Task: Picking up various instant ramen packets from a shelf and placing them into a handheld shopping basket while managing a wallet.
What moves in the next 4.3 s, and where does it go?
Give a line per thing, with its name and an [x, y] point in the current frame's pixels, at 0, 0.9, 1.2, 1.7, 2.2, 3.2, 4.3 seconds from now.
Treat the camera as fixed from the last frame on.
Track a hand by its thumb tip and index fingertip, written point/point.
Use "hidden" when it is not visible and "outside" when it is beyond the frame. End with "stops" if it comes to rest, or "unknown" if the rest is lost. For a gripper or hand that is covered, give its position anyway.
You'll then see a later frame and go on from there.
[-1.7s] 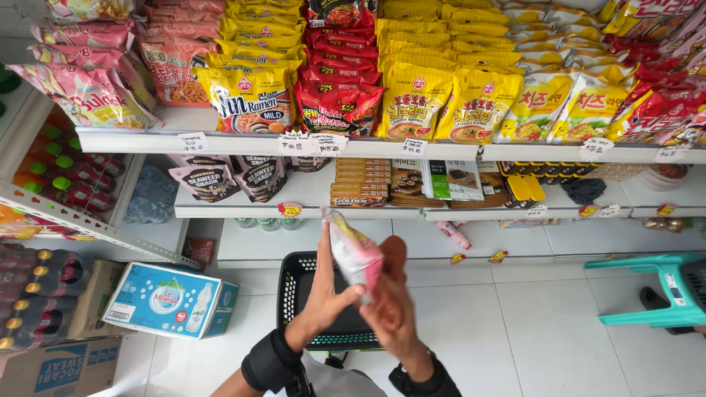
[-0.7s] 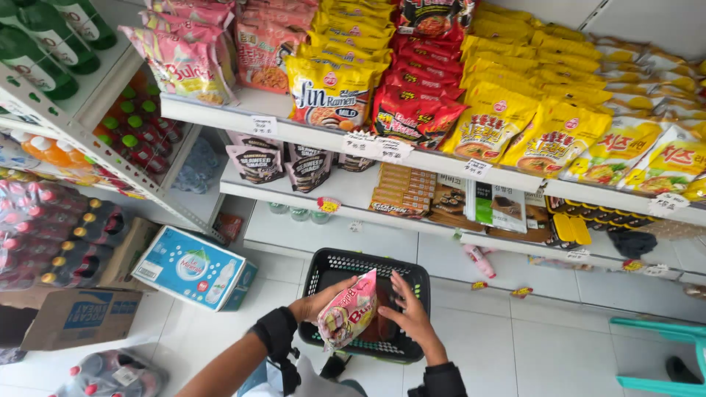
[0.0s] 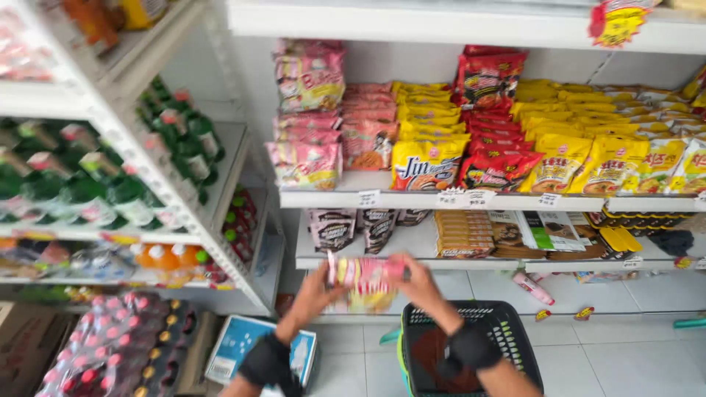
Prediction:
pink Buldak ramen packet: [364, 282] [313, 86] [313, 88] [312, 92] [312, 102] [311, 93] [311, 102]
left hand: [348, 289]/[339, 264] [293, 75]/[290, 51] [292, 77]/[291, 52] [293, 88]/[298, 64] [299, 97]/[287, 59] [296, 105]/[280, 93] [296, 90]/[277, 52]
right hand: [385, 278]/[389, 262] [326, 81]/[329, 60] [328, 79]/[334, 53] [329, 87]/[333, 56] [340, 103]/[344, 70] [329, 109]/[333, 93] [330, 95]/[335, 65]

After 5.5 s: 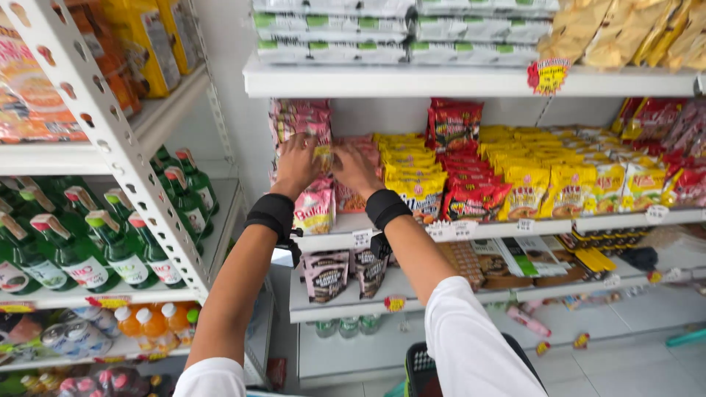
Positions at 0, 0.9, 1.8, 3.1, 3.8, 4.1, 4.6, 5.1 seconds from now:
pink Buldak ramen packet: [314, 154] [309, 140] stops
brown cloth: hidden [464, 378] [464, 378] [464, 378] outside [433, 392] outside [436, 389]
yellow Jin Ramen packets: [419, 196] [418, 198] [435, 208] [420, 381] [405, 376] [401, 374] [408, 372] [410, 383]
left hand: [315, 160]/[314, 136] [402, 203]/[393, 168] [411, 226]/[413, 192] [412, 394]/[388, 371] [414, 381]/[384, 372] [411, 390]/[382, 372] [435, 384]/[425, 375] outside/[436, 388]
right hand: [334, 166]/[330, 148] [428, 206]/[423, 168] [440, 233]/[449, 200] outside outside [429, 393]/outside outside [445, 396]/outside

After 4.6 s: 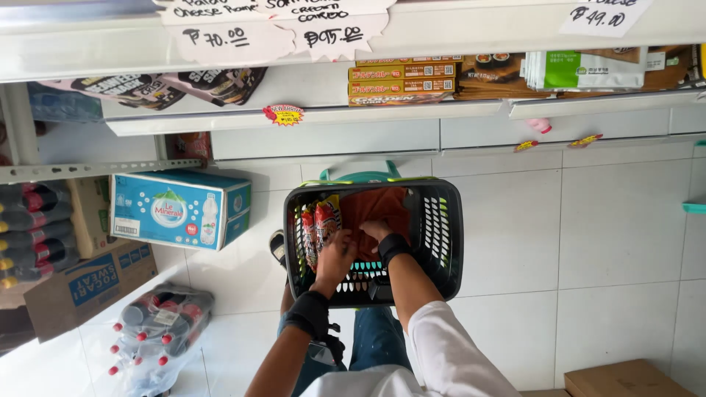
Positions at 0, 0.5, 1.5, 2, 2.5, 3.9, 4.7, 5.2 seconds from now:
brown cloth: [373, 217] [361, 237] hidden hidden hidden hidden hidden hidden
salmon-pink ramen packets: hidden hidden hidden hidden hidden hidden [120, 335] [352, 259]
yellow Jin Ramen packets: hidden hidden hidden hidden outside hidden [513, 323] [400, 272]
left hand: [352, 242]/[345, 227] [365, 263]/[358, 236] unknown
right hand: [357, 222]/[361, 221] [364, 251]/[359, 256] unknown

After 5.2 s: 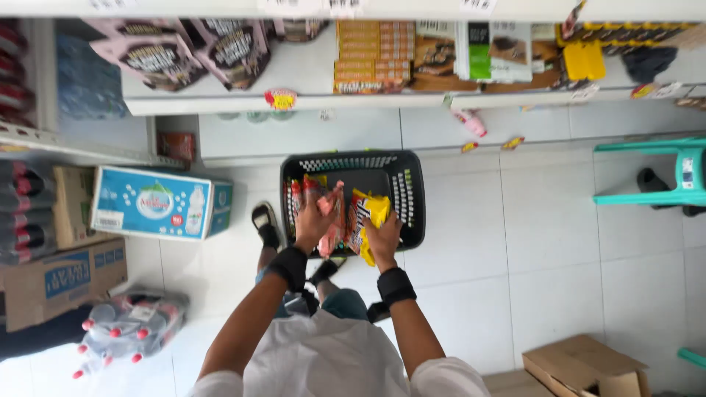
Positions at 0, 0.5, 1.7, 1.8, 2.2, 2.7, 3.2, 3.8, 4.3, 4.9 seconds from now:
salmon-pink ramen packets: [331, 218] [326, 196] [324, 168] stops
yellow Jin Ramen packets: [367, 224] [353, 211] [348, 179] stops
salmon-pink ramen packets: outside outside outside outside outside outside outside outside outside [295, 204]
yellow Jin Ramen packets: outside outside outside outside outside outside outside outside outside [412, 171]
left hand: [337, 208]/[315, 191] [323, 215]/[318, 211] [274, 128]/[267, 98] [264, 78]/[251, 37] outside outside outside outside outside [286, 178]/[296, 164]
right hand: [363, 221]/[385, 212] [347, 207]/[370, 199] [360, 114]/[359, 99] [338, 59]/[333, 36] outside outside outside outside outside [420, 183]/[427, 153]

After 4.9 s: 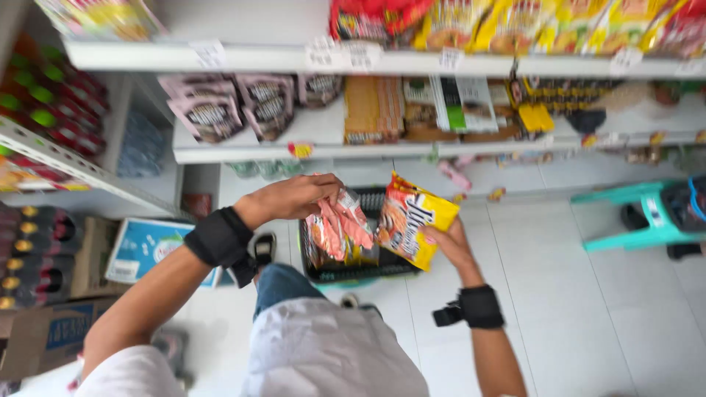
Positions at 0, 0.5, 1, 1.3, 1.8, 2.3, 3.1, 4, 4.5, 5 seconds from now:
salmon-pink ramen packets: [340, 224] [366, 243] [370, 227] [352, 238] [345, 260] stops
yellow Jin Ramen packets: [415, 222] [389, 239] [386, 246] stops
yellow Jin Ramen packets: hidden hidden hidden hidden outside outside outside [289, 6] outside outside
left hand: [320, 221]/[329, 208] [357, 245]/[372, 238] [366, 237]/[376, 231] [344, 255]/[361, 240] outside outside outside outside outside outside
right hand: [423, 231]/[425, 207] [396, 239]/[399, 239] [391, 257]/[390, 256] [385, 245]/[385, 242] outside outside outside [291, 11]/outside outside outside

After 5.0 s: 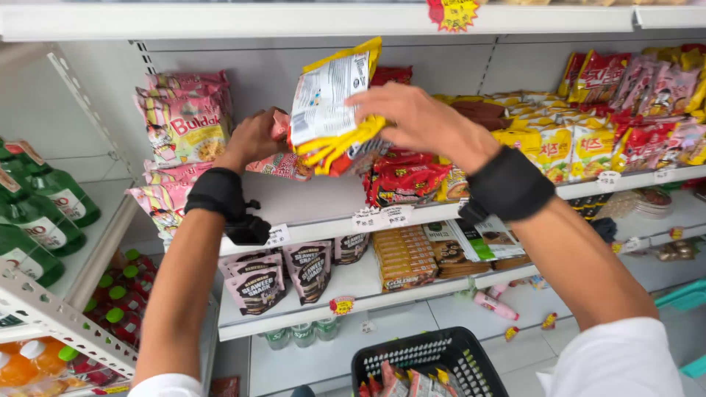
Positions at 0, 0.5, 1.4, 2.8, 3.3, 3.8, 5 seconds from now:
brown cloth: [481, 115] [481, 115] hidden hidden [488, 123] [569, 102] [449, 338]
salmon-pink ramen packets: [281, 149] [358, 271] [395, 357] [398, 344] [399, 338] stops
yellow Jin Ramen packets: [336, 110] [478, 275] [447, 352] [441, 352] [454, 343] stops
left hand: [292, 149]/[281, 116] [351, 272]/[335, 246] [398, 367]/[374, 337] [402, 332]/[402, 319] [487, 165]/[485, 149] [513, 131]/[510, 100] outside/[417, 386]
right hand: [383, 133]/[365, 119] [518, 329]/[517, 311] [439, 370]/[446, 343] [450, 344]/[447, 337] [474, 143]/[475, 138] [531, 106]/[530, 92] outside

